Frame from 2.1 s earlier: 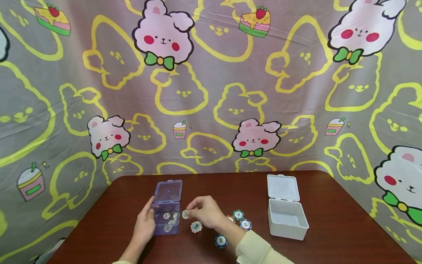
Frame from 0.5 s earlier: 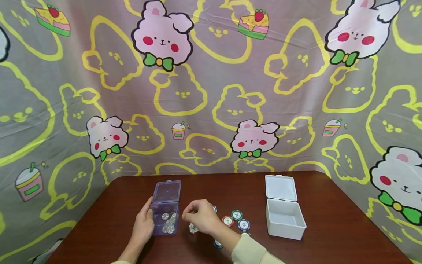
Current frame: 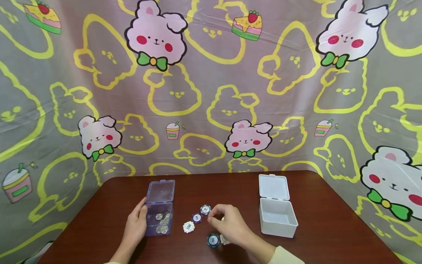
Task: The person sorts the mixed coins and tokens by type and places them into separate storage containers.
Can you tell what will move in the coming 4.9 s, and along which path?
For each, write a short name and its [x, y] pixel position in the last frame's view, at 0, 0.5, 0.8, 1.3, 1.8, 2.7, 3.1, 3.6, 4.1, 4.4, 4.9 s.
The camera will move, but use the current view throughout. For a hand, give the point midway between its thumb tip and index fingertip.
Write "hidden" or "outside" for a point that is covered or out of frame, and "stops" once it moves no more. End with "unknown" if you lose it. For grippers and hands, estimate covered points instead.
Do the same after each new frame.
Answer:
white poker chip: [189, 227] [189, 227] [189, 227] [189, 227] [189, 227] [190, 227] [190, 226] [190, 228] [197, 230] [205, 228] [226, 222]
left hand: [143, 202] [144, 200] [161, 201] [193, 216] [192, 222] [191, 226] [191, 227] [192, 228] [194, 228] [203, 225] [224, 220]
right hand: [207, 220] [243, 208] [271, 196] [292, 194] [289, 196] [287, 199] stops

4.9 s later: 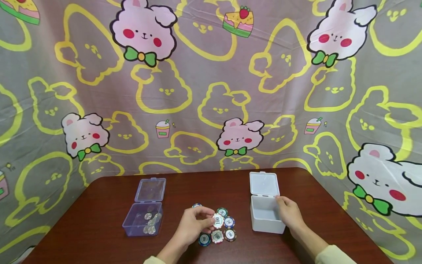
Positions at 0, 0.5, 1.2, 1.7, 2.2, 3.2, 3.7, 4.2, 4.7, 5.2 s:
white poker chip: [218, 221] [240, 210] [261, 206] [269, 217] stops
left hand: [215, 218] [237, 208] [259, 205] [256, 206] [234, 210] [187, 212] [188, 216] stops

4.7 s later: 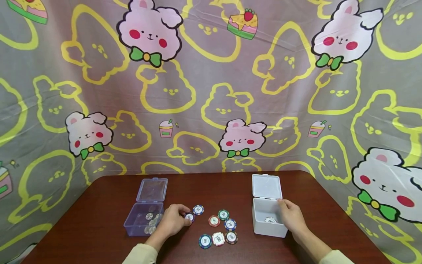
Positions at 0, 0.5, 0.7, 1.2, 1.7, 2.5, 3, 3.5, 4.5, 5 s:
purple poker chip: [189, 218] [189, 218] [189, 218] [190, 221] [199, 220] [236, 214] [256, 210] [265, 220] stops
left hand: [190, 218] [189, 219] [189, 219] [188, 220] [198, 218] [234, 213] [254, 209] [257, 208] [218, 208] [200, 203]

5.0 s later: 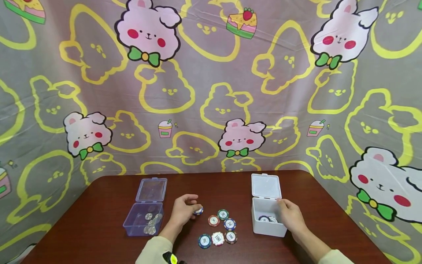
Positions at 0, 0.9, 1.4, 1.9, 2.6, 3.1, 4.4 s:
blue poker chip: [198, 210] [198, 209] [198, 209] [198, 210] [198, 210] [199, 212] [237, 210]
left hand: [200, 203] [199, 210] [199, 210] [199, 211] [199, 211] [198, 213] [237, 208]

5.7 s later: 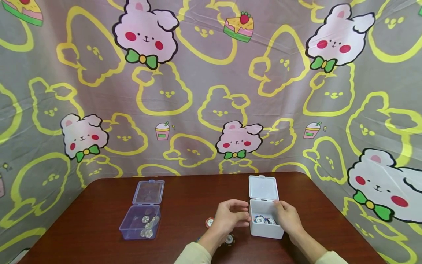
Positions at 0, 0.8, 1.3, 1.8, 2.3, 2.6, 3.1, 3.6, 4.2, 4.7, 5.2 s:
teal poker chip: [203, 244] [203, 244] [203, 244] [203, 243] [202, 243] [202, 244] [201, 245] [200, 246] [220, 237] [243, 224] [259, 211]
left hand: [249, 211] [217, 225] [205, 238] [206, 246] [205, 247] [204, 247] [202, 247] [201, 246] [221, 235] [243, 222] [259, 209]

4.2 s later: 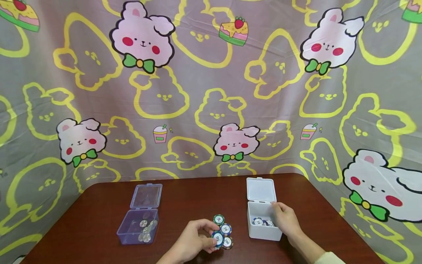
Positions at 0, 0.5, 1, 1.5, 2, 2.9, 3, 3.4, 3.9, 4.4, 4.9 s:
teal poker chip: [218, 239] [241, 226] [256, 213] [268, 222] stops
left hand: [219, 237] [241, 224] [256, 211] [262, 210] [254, 218] [217, 237] [215, 239] [214, 246] [213, 248] stops

